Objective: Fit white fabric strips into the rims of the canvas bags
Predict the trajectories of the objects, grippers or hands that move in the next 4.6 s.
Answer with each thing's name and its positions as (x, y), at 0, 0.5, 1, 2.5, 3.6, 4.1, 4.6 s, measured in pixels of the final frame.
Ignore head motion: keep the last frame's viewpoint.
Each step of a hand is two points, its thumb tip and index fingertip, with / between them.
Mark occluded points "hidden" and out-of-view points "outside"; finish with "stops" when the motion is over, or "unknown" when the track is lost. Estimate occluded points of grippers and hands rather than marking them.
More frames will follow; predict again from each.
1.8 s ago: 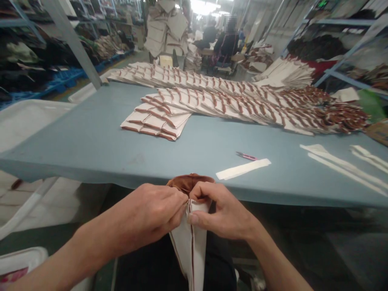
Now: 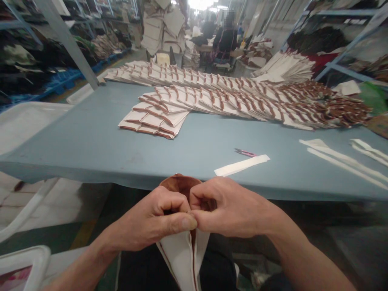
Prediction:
cream canvas bag with brown lining: (184, 247) (180, 247) (186, 222) (187, 189) (215, 189) (220, 202) (219, 206)
left hand: (195, 218)/(179, 232) (183, 217)/(179, 232) (177, 189)/(170, 210) (207, 189)/(203, 204) (212, 175)/(216, 174) (216, 181)/(219, 178) (216, 183)/(219, 174)
right hand: (193, 220)/(208, 221) (197, 212)/(202, 224) (183, 189)/(190, 196) (209, 202)/(211, 212) (227, 168)/(224, 172) (228, 168)/(225, 173) (238, 160)/(237, 168)

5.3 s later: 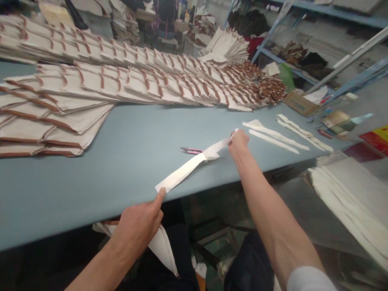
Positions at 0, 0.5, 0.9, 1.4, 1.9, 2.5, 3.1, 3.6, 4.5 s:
cream canvas bag with brown lining: (159, 245) (158, 242) (151, 252) outside outside outside outside outside outside
white fabric strip: (217, 148) (246, 137) (207, 152) (94, 267) (89, 284) outside outside outside hidden
left hand: (153, 209)/(161, 190) (152, 208)/(162, 191) (148, 216)/(159, 212) outside/(120, 240) unknown
right hand: (235, 122)/(236, 124) (267, 112)/(265, 113) (205, 122)/(209, 130) (91, 224)/(128, 231) (105, 254)/(123, 266) outside outside outside outside

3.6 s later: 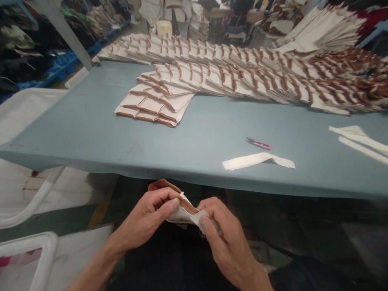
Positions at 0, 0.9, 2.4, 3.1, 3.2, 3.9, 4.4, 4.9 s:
cream canvas bag with brown lining: (181, 209) (173, 218) (181, 219) (180, 222) (181, 222) (185, 236) (160, 225) (163, 236)
white fabric strip: (200, 218) (192, 209) (196, 210) (194, 215) (193, 216) (185, 224) (186, 244) (178, 272)
left hand: (181, 202)/(184, 214) (185, 196)/(182, 215) (189, 196)/(191, 210) (191, 212)/(190, 214) (189, 210)/(190, 215) (171, 209)/(175, 213) (162, 207)/(171, 211) (162, 222)/(173, 235)
right hand: (204, 217)/(202, 231) (194, 204)/(197, 218) (195, 203)/(203, 217) (191, 206)/(201, 219) (190, 206)/(200, 218) (183, 195)/(190, 216) (193, 267)/(205, 285) (175, 225)/(168, 198)

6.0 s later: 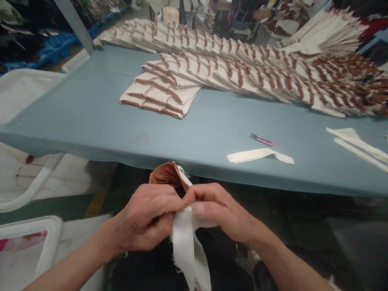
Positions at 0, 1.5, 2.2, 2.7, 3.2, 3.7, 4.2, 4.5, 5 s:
cream canvas bag with brown lining: (182, 222) (183, 228) (198, 237) (197, 223) (191, 226) (194, 231) (187, 228) (173, 214) (175, 203)
white fabric strip: (184, 242) (203, 252) (204, 259) (208, 256) (210, 254) (209, 253) (196, 271) hidden hidden
left hand: (171, 211)/(187, 221) (182, 199)/(178, 221) (197, 214)/(174, 212) (205, 195)/(185, 221) (218, 199)/(201, 223) (217, 204)/(186, 216) (190, 236)/(170, 238) (216, 276)/(180, 283) (102, 165)/(103, 191)
right hand: (189, 210)/(188, 219) (194, 216)/(199, 226) (195, 222)/(202, 233) (203, 202)/(213, 218) (213, 216)/(227, 224) (216, 210)/(215, 225) (200, 226)/(206, 236) (176, 276)/(189, 235) (192, 181)/(188, 177)

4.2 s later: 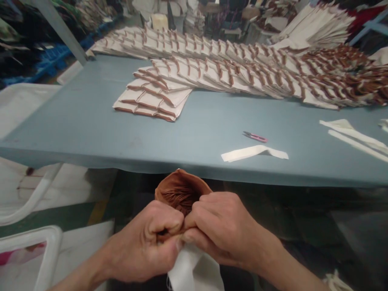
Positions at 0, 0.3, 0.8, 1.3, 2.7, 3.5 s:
cream canvas bag with brown lining: (188, 230) (174, 216) (178, 205) (2, 126) (17, 127) (17, 127)
overlapping row of canvas bags: (175, 83) (175, 83) (175, 83) (175, 83) (165, 83) (167, 119)
left hand: (180, 237)/(158, 240) (205, 275)/(170, 284) (90, 174)/(93, 199) outside (146, 99)/(147, 103) (141, 152)/(140, 152)
right hand: (185, 227)/(195, 236) (167, 277)/(184, 237) (183, 183)/(181, 179) (172, 152)/(178, 163) (179, 80)/(182, 83) (191, 128)/(188, 137)

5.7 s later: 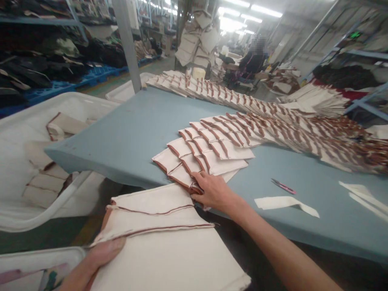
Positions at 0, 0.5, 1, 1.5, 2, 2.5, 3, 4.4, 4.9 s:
cream canvas bag with brown lining: hidden (185, 231) (249, 261) (273, 275) (232, 251) (260, 264) (256, 255) (246, 284) (266, 279)
right hand: (199, 184)/(198, 176) (221, 258)/(208, 238) (308, 277)/(287, 271) (291, 272)/(280, 275) (245, 264)/(247, 256) (272, 256)/(252, 253) (254, 249)/(264, 260) (249, 257)/(246, 258) (252, 265)/(247, 227)

